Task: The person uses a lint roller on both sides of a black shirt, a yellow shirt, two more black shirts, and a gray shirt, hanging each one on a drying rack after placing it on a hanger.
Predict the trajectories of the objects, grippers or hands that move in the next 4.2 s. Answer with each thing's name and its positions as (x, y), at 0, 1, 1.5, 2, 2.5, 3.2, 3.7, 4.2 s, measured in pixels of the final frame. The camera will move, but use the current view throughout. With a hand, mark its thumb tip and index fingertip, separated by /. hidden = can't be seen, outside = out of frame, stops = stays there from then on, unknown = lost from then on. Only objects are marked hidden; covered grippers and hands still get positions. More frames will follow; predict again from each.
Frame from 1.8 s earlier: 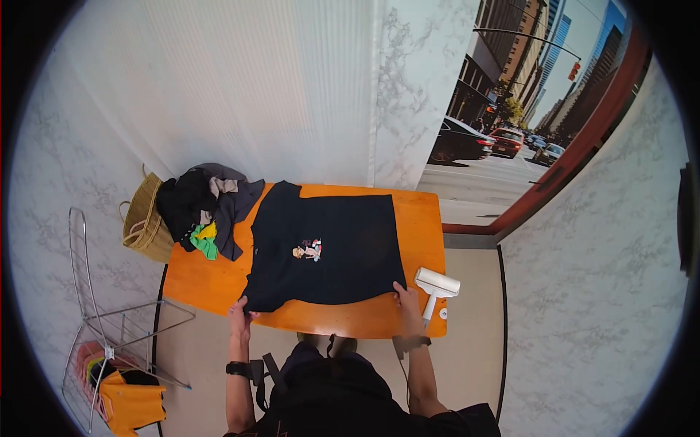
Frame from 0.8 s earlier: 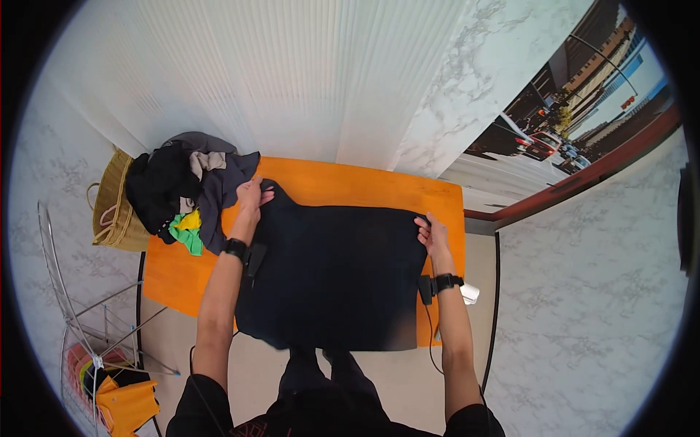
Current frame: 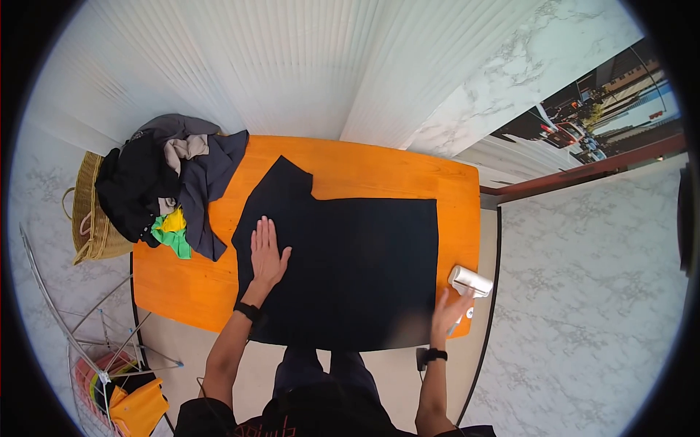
white lint roller: (469, 284) (300, 215) (277, 188) (288, 175) (311, 174) (315, 238) (284, 232) (238, 230)
left hand: (290, 245)/(274, 220) (258, 250)/(242, 221) unknown
right hand: (445, 289)/(467, 284) (293, 246)/(299, 240) (264, 208)/(272, 211) (277, 196)/(284, 198) (302, 192)/(307, 199) (339, 256)/(343, 249) (308, 237)/(312, 230) (262, 233)/(267, 226)

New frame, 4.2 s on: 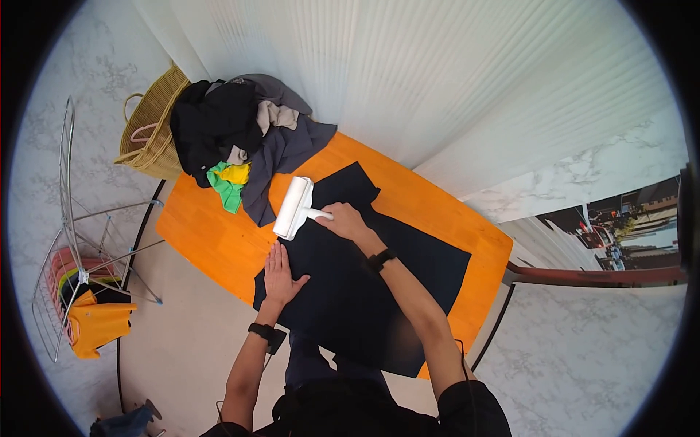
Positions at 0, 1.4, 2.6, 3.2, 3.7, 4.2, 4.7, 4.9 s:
white lint roller: (297, 209) (413, 273) (376, 275) (460, 319) (349, 303) (258, 273) (358, 312) (409, 333)
left hand: (305, 276)/(280, 244) (316, 291)/(304, 260) (294, 311)/(273, 281) (295, 310)/(273, 279) (295, 321)/(267, 297) (269, 323)/(241, 302) (285, 323)/(266, 296) (294, 319)/(279, 291)
right hand: (320, 221)/(325, 217) (434, 286)/(436, 282) (397, 287)/(400, 283) (474, 333)/(475, 328) (370, 314)/(375, 308) (280, 283)/(286, 278) (379, 325)/(383, 321) (424, 346)/(427, 343)

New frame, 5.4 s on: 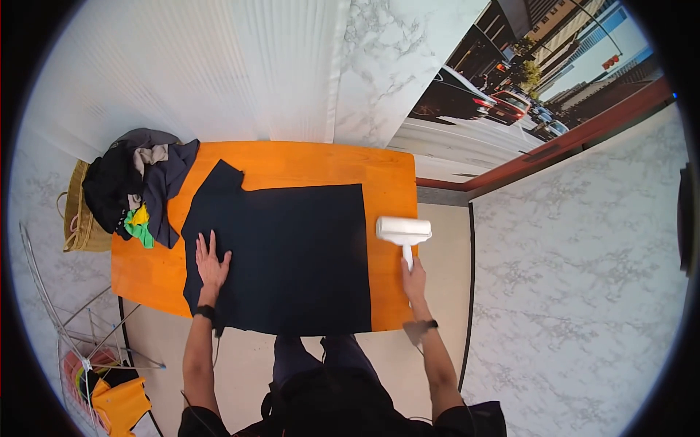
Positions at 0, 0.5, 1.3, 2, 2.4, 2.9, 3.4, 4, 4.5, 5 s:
black T-shirt: (279, 257) (277, 255) (268, 234) stops
white lint roller: (405, 234) (393, 191) (393, 191) (307, 219) (207, 258) (180, 257) (288, 253) (359, 268) (226, 278) (187, 278)
left hand: (228, 253)/(211, 231) (233, 204)/(219, 187) (222, 233)/(199, 216) (231, 297)/(196, 293) (230, 298)/(191, 297) (224, 301)/(185, 299) (226, 301)/(188, 294) (225, 301)/(188, 295) (228, 315)/(192, 307) (230, 315)/(191, 307)
right hand: (403, 260)/(407, 260) (333, 204)/(347, 183) (360, 208)/(382, 195) (329, 241)/(342, 244) (224, 262)/(237, 256) (195, 260)/(208, 254) (313, 261)/(327, 256) (388, 280)/(401, 278) (246, 283)/(261, 279) (205, 281)/(220, 277)

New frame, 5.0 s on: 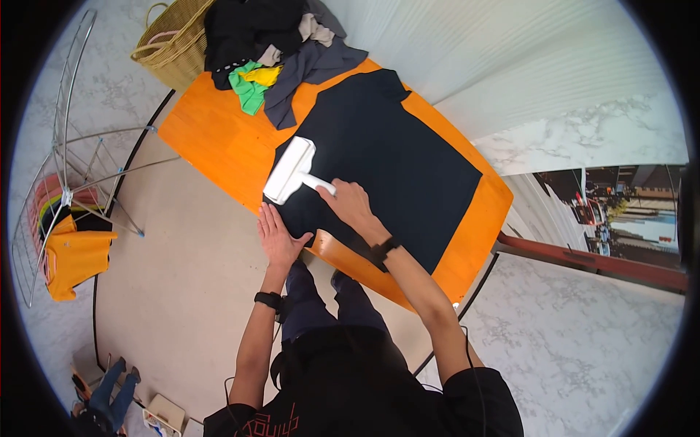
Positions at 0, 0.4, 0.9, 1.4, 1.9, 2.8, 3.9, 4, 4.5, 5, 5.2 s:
white lint roller: (293, 173) (400, 241) (451, 288) (424, 243) (440, 275) (335, 117) (288, 204) (284, 217) (347, 156) (383, 90) (366, 118)
left hand: (308, 234)/(270, 204) (310, 234)/(271, 203) (305, 234)/(267, 202) (317, 222)/(304, 194) (289, 212)/(279, 181) (266, 212)/(280, 186) (245, 173)/(259, 144) (249, 175)/(265, 148) (269, 223)/(287, 201) (272, 221)/(288, 201) (273, 217)/(283, 185)
right hand: (321, 190)/(336, 194) (421, 260)/(429, 263) (463, 306)/(467, 309) (439, 262)/(443, 264) (436, 309)/(435, 316) (319, 146)/(322, 159) (271, 241)/(278, 251) (267, 254)/(274, 263) (330, 187)/(332, 200) (370, 115)/(372, 128) (355, 151)/(358, 163)

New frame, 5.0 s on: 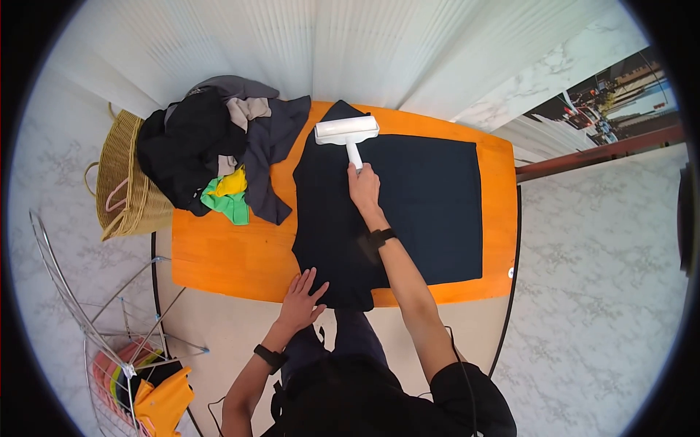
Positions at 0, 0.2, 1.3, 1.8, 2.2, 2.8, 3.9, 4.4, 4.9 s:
white lint roller: (348, 133) (351, 174) (390, 222) (385, 133) (389, 199) (407, 290) (388, 298) (413, 240) (414, 140)
left hand: (325, 306)/(327, 283) (324, 303)/(315, 274) (362, 311)/(361, 285) unknown
right hand: (351, 165)/(359, 174) (359, 211)/(367, 217) (390, 255)/(395, 261) (385, 165)/(390, 174) (392, 235)/(398, 241) (404, 328)/(407, 331) (392, 335)/(396, 336) (413, 276)/(416, 280) (416, 169)/(421, 178)

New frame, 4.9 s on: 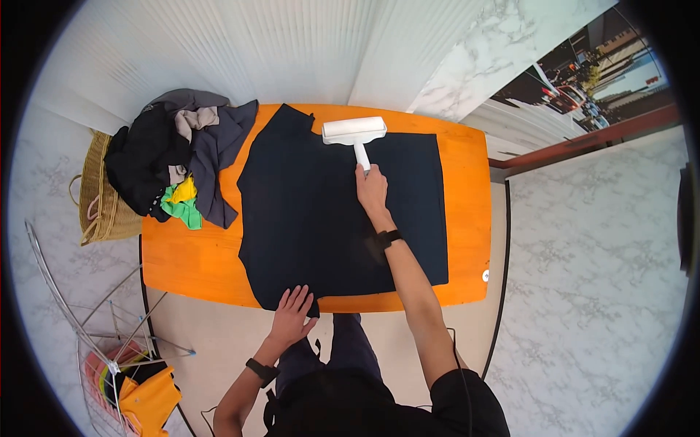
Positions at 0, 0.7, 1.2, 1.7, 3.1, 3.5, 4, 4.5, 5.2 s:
white lint roller: (355, 134) (370, 277) (393, 267) (395, 150) (433, 243) (437, 157) (438, 201) (451, 301) (482, 211)
left hand: (315, 320)/(312, 295) (321, 317)/(309, 289) (355, 319)/(349, 290) (361, 314)/(357, 291) (399, 312)/(399, 285) (403, 310)/(405, 287) (403, 312)/(406, 288) (398, 314)/(405, 287) unknown
right hand: (359, 166)/(367, 174) (374, 314)/(382, 315) (393, 303)/(398, 306) (395, 183)/(401, 191) (432, 279)/(435, 285) (438, 188)/(441, 197) (447, 233)/(450, 239) (453, 332)/(455, 336) (471, 238)/(484, 231)

